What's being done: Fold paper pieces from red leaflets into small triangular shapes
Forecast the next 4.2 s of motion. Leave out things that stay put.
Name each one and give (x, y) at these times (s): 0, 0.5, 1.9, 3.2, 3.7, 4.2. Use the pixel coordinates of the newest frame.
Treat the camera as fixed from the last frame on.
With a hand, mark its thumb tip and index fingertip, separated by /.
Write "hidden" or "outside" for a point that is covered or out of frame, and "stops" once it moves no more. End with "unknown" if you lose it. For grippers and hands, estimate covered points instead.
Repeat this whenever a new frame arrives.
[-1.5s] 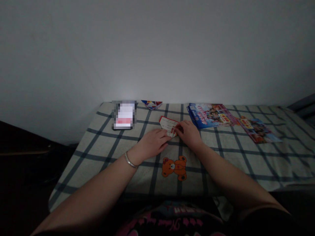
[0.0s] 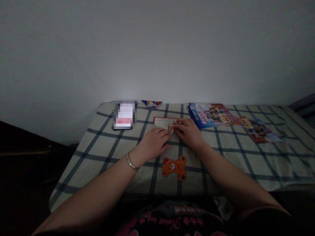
right hand: (175, 130)/(173, 127) (175, 137)/(170, 136) (178, 133)/(175, 133) (183, 129)/(182, 127) (183, 129)/(180, 120) (178, 130)/(178, 119)

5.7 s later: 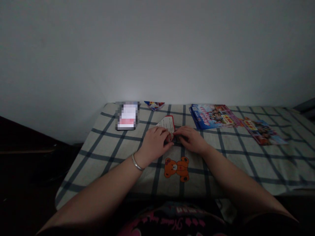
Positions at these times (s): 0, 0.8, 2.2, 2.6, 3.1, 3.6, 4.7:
folded red, white and blue leaflet: (168, 128) (170, 132) (171, 135) (171, 136) (171, 136) (170, 136) (173, 134)
left hand: (172, 144)/(169, 135) (166, 141)/(169, 140) (165, 139)/(166, 137) (165, 136)/(164, 136) (165, 135)/(163, 135) (164, 133)/(163, 130) (172, 142)/(176, 136)
right hand: (180, 138)/(172, 136) (177, 141)/(172, 134) (177, 140)/(177, 141) (177, 135)/(176, 135) (176, 133)/(176, 132) (176, 132)/(176, 132) (181, 129)/(178, 128)

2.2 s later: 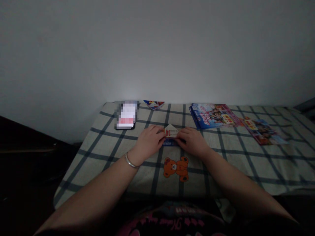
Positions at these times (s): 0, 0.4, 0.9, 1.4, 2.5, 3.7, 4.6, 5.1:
left hand: (164, 138)/(166, 136) (165, 136)/(163, 135) (165, 135)/(163, 134) (164, 133)/(163, 129) (171, 142)/(176, 136) (169, 142)/(172, 134) stops
right hand: (176, 140)/(177, 141) (176, 135)/(175, 135) (175, 133)/(176, 132) (175, 132)/(176, 131) (180, 128)/(178, 127) (180, 135)/(174, 133) (184, 131)/(179, 130) (181, 134)/(175, 132)

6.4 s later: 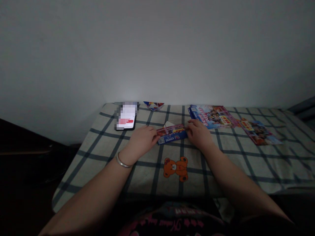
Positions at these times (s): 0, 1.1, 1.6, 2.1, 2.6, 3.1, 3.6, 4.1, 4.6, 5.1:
folded red, white and blue leaflet: (171, 134) (166, 140) (166, 141) (164, 134) (170, 135) (168, 132) stops
left hand: (159, 136)/(155, 136) (162, 137)/(162, 123) (161, 137)/(167, 128) (157, 130)/(162, 120) (163, 135)/(167, 134) (161, 139)/(167, 139) (165, 146)/(170, 141) stops
right hand: (189, 129)/(186, 129) (179, 137)/(175, 131) (179, 137)/(175, 127) (180, 135)/(177, 125) (180, 134)/(178, 134) (179, 137)/(177, 138) (179, 139)/(177, 137) (177, 140)/(176, 138) (176, 138)/(176, 137) (176, 137)/(177, 138)

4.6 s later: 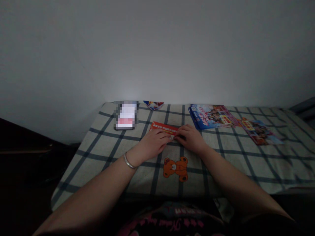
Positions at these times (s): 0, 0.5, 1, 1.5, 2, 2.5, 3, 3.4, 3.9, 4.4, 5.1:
left hand: (166, 145)/(172, 141) (166, 144)/(171, 142) (165, 144)/(171, 141) (168, 146)/(173, 140) (170, 147)/(174, 139) (170, 148)/(172, 141) (169, 149)/(172, 140) (173, 147)/(175, 140) (168, 148)/(170, 142) (166, 145)/(172, 139) (166, 144)/(173, 135)
right hand: (176, 137)/(176, 137) (175, 137)/(176, 137) (175, 136)/(177, 135) (177, 134)/(178, 134) (177, 135)/(177, 132) (179, 135)/(176, 129) (181, 134)/(177, 129) stops

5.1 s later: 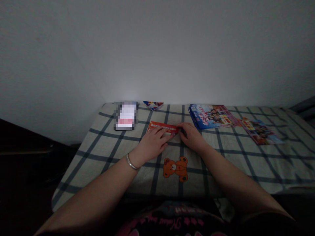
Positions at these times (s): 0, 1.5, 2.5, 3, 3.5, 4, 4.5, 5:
folded red, white and blue leaflet: (164, 130) (164, 130) (170, 136) (170, 135) stops
left hand: (166, 144)/(173, 136) (160, 138)/(168, 135) (160, 141)/(169, 143) (159, 139)/(169, 136) (166, 140)/(169, 138) (165, 141)/(167, 140) (171, 151)/(167, 142) (168, 145)/(167, 140)
right hand: (181, 133)/(175, 128) (179, 137)/(173, 129) (176, 140)/(174, 141) (177, 137)/(174, 138) (178, 136)/(176, 137) (176, 138)/(174, 139) stops

